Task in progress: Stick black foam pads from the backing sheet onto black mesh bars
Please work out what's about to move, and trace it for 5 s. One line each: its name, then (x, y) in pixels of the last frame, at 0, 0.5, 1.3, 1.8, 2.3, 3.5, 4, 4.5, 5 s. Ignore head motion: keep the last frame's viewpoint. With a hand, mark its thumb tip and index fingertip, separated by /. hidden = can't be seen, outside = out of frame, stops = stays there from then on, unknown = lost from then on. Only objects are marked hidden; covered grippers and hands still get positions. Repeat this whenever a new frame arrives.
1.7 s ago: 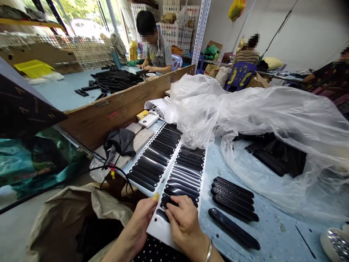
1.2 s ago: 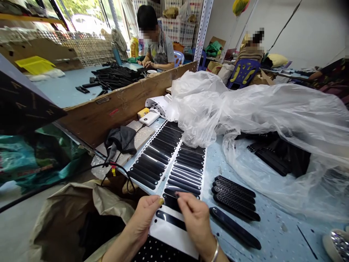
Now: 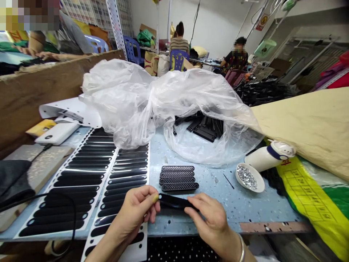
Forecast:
black foam pad: (177, 203) (202, 196) (182, 191) (179, 193) (178, 192) (175, 192) stops
black mesh bar: (180, 187) (180, 187) (178, 188) (176, 191) (176, 194) stops
left hand: (164, 193)/(160, 203) (161, 202)/(164, 197) (163, 193)/(163, 192) (163, 194)/(164, 190) (160, 192)/(164, 189) stops
right hand: (189, 208)/(184, 200) (206, 200)/(203, 198) (197, 193)/(192, 190) (191, 192)/(187, 190) (189, 192)/(184, 189) stops

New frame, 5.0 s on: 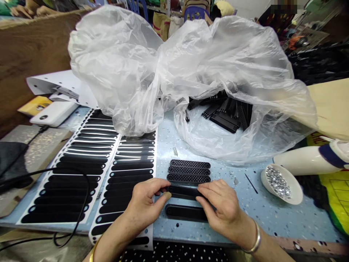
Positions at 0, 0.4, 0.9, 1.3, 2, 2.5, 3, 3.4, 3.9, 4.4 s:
white backing sheet with black pads: (129, 183) (129, 183) (129, 183) (129, 183) (129, 183) (129, 183) (129, 183) (129, 183) (127, 193) (123, 201)
black foam pad: (184, 191) (183, 191) (184, 190) (185, 190) (185, 189) (185, 190) (190, 189) (188, 202) stops
black mesh bar: (184, 194) (183, 193) (184, 192) (185, 192) (185, 192) (185, 192) (189, 191) (188, 204) stops
black foam pad: hidden hidden hidden hidden hidden hidden hidden hidden (103, 243) (105, 257)
left hand: (168, 191)/(173, 187) (166, 189)/(171, 186) (170, 188)/(172, 186) (171, 183)/(171, 189) (172, 183)/(171, 189) (172, 183)/(171, 188) (172, 184)/(171, 188) (138, 208)/(146, 208) outside/(89, 259) outside/(96, 261)
right hand: (203, 195)/(195, 192) (201, 195)/(195, 193) (201, 195)/(195, 194) (199, 196)/(196, 191) (202, 197)/(195, 190) (203, 199)/(200, 189) (216, 191)/(210, 190) (216, 204)/(212, 197) (113, 248)/(98, 241) (98, 258)/(88, 255)

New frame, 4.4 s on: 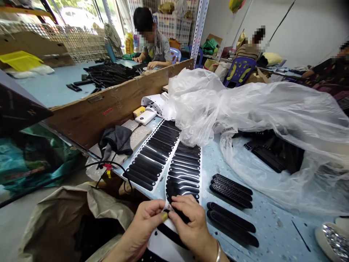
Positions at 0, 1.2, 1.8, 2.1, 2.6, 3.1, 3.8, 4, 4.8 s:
white backing sheet with black pads: (183, 186) (188, 170) stops
black foam pad: (177, 213) (239, 204) (243, 193) (235, 192) (231, 192) (230, 191) (227, 191) (227, 191) (230, 191)
black mesh bar: (231, 197) (231, 197) (224, 188) (225, 191) (225, 195) stops
left hand: (172, 213)/(174, 212) (226, 191)/(219, 199) (217, 182)/(216, 178) (217, 186)/(217, 184) (214, 186)/(217, 186) (214, 186)/(217, 187) (215, 187)/(217, 186) (215, 187)/(215, 186) (217, 186)/(222, 188)
right hand: (172, 212)/(169, 206) (249, 213)/(245, 203) (251, 200)/(251, 196) (250, 201)/(247, 197) (243, 198)/(240, 192) (240, 197)/(238, 192) stops

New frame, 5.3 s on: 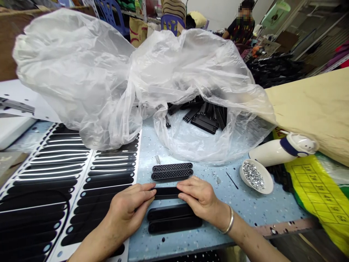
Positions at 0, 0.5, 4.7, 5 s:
left hand: (150, 196)/(159, 194) (151, 195)/(159, 192) (147, 191)/(150, 190) (148, 182)/(151, 175)
right hand: (181, 195)/(174, 189) (197, 190)/(195, 181) (195, 185)/(191, 180) (192, 176)/(187, 173)

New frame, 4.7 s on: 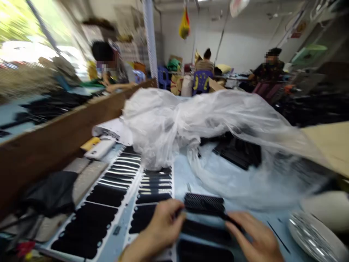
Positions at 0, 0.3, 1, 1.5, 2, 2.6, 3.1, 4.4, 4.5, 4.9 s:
black foam pad: (213, 213) (214, 205) (207, 202) (204, 206) (201, 205) (200, 206) (201, 206) (204, 204) stops
left hand: (183, 216)/(185, 216) (184, 206)/(187, 200) (185, 208)/(191, 204) (185, 210)/(191, 207) (185, 210)/(190, 209) (186, 211)/(190, 208) (187, 209)/(191, 206) (187, 211)/(194, 209) stops
right hand: (232, 224)/(227, 217) (227, 212)/(222, 207) (223, 211)/(217, 207) (219, 216)/(214, 213) (217, 215)/(211, 211) (215, 214)/(211, 213) (216, 215)/(212, 213) (216, 214)/(212, 210) (217, 214)/(212, 209) (220, 217)/(214, 206)

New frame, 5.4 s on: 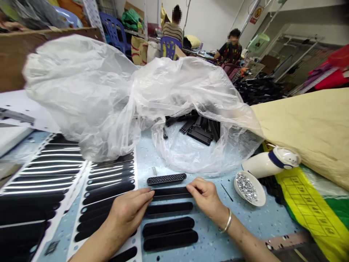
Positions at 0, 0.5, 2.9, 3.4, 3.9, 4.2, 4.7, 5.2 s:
white backing sheet with black pads: (108, 205) (93, 238) (104, 206) stops
black foam pad: hidden hidden hidden (137, 223) (165, 195) (177, 183) (168, 181) (166, 181)
left hand: (152, 197)/(161, 194) outside (75, 217)/(68, 221) (130, 222)/(126, 225) (135, 188)/(135, 192) (143, 188)/(145, 183) (151, 186)/(154, 181) (150, 185)/(153, 180)
right hand: (190, 184)/(191, 193) outside unknown

